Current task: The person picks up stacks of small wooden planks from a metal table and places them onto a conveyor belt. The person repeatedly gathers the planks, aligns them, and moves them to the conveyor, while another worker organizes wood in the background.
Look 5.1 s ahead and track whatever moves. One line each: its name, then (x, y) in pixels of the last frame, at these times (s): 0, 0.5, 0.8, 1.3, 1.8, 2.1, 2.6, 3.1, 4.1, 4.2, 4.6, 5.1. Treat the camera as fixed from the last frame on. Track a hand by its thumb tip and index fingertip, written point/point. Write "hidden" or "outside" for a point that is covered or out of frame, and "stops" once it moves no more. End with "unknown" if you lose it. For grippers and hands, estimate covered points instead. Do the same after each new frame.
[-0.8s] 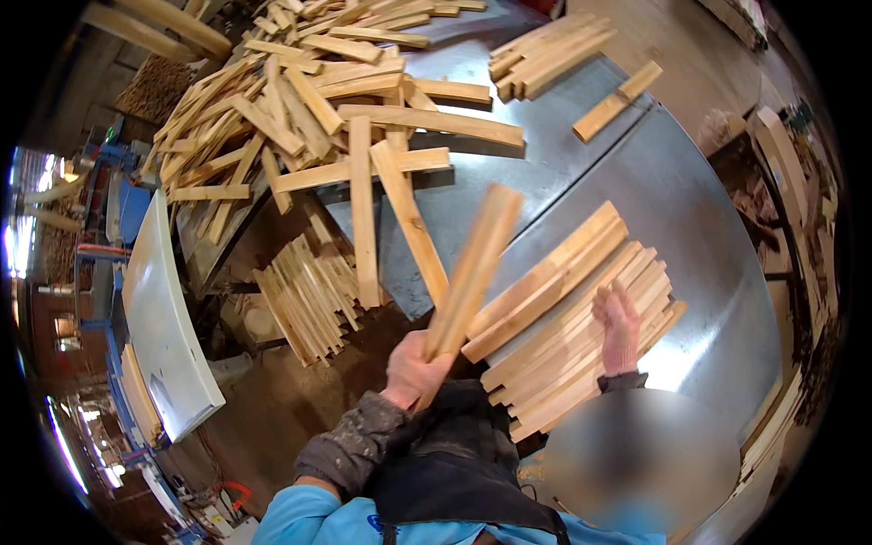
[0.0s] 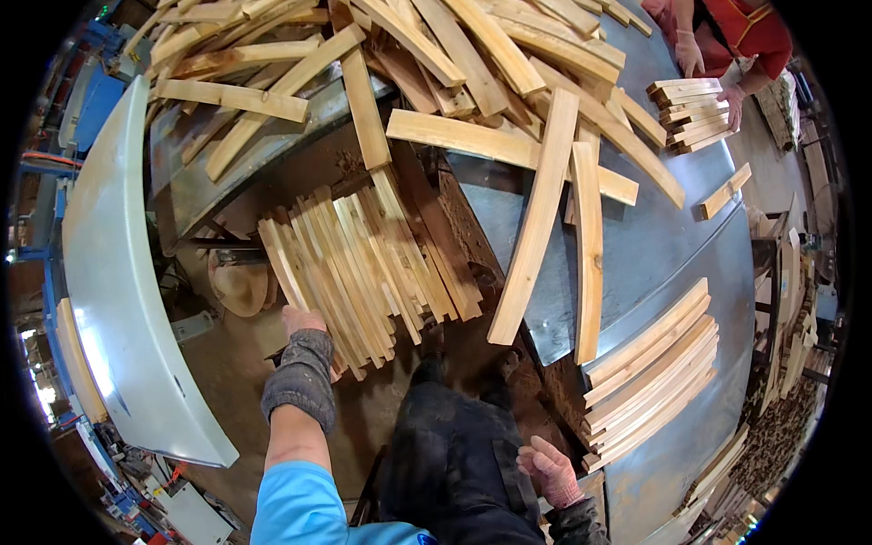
bundle of wooden planks: (654, 381) (654, 381) (654, 381) (655, 387) (658, 385) (651, 405) (465, 507) hidden (116, 383) (110, 380) (101, 382) (84, 386)
brownish wooden plank: hidden hidden hidden hidden hidden hidden hidden hidden (128, 374) (122, 368) (113, 363) (97, 357)
left hand: (313, 313)/(293, 312) (304, 303)/(289, 292) (404, 327)/(409, 317) (621, 354)/(622, 311) (630, 363)/(634, 336) (621, 406)/(620, 365) (409, 501)/(364, 457) (158, 525)/(130, 504) (129, 373)/(123, 359) (124, 367)/(117, 351) (120, 374)/(112, 354) (114, 378)/(96, 358)
right hand: (538, 455)/(534, 439) (510, 456)/(506, 443) (570, 459)/(577, 449) (638, 422)/(637, 421) (652, 403)/(643, 404) (640, 420)/(633, 418) (519, 460)/(548, 431) (149, 512)/(102, 480) (144, 353)/(122, 326) (139, 350)/(117, 328) (134, 351)/(136, 329) (105, 338)/(99, 314)

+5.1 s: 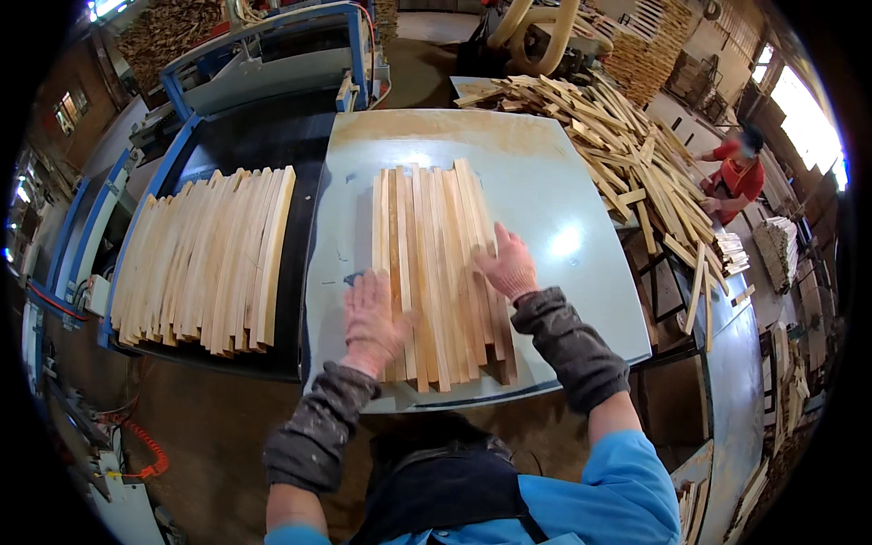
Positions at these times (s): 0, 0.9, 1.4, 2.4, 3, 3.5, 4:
brownish wooden plank: (395, 270) (383, 221) (345, 279) (369, 249) stops
pale wooden plank: hidden (404, 272) (404, 272) (337, 251) (326, 287) stops
left hand: (410, 312)/(377, 272) (408, 330)/(376, 294) (348, 339)/(331, 314) (342, 331)/(334, 298) (328, 342)/(319, 321) (457, 392)/(429, 329) (470, 361)/(427, 297)
right hand: (480, 255)/(496, 230) (372, 118)/(379, 105) (398, 190)/(403, 179) (412, 139)/(423, 134) (426, 184)/(429, 170) (422, 179)/(424, 172) (419, 144)/(425, 111)

